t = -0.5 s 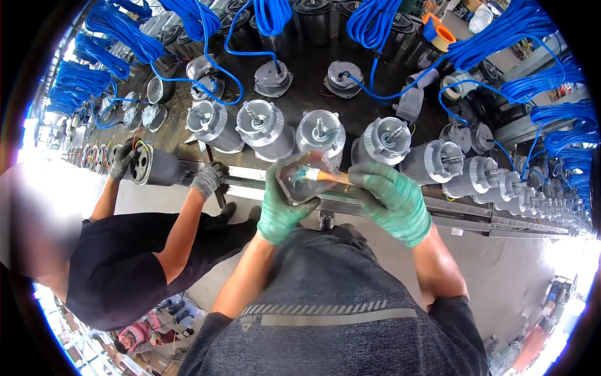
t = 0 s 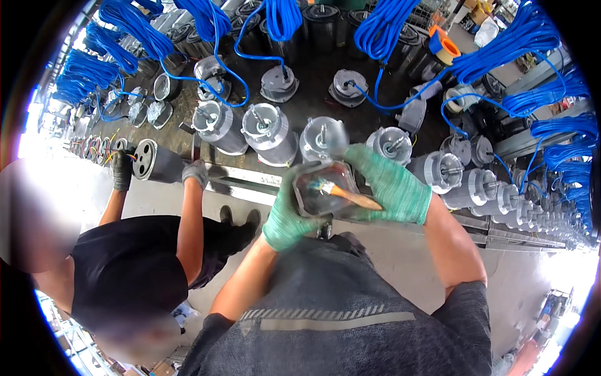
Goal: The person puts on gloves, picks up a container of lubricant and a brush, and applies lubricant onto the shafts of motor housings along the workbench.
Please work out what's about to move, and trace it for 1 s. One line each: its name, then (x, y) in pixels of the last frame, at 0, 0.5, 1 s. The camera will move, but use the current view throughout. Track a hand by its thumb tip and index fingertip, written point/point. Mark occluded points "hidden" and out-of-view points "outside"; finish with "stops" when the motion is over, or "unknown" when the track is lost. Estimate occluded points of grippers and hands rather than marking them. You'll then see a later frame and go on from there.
clear plastic lubricant container: (325, 189) (321, 79) (289, 104)
small wooden-handled brush: (347, 195) (337, 83) (293, 105)
left hand: (332, 221)/(309, 162) (278, 212)/(259, 174) (248, 245)/(238, 230)
right hand: (346, 211)/(336, 151) (334, 103)/(330, 54) (297, 116)/(296, 101)

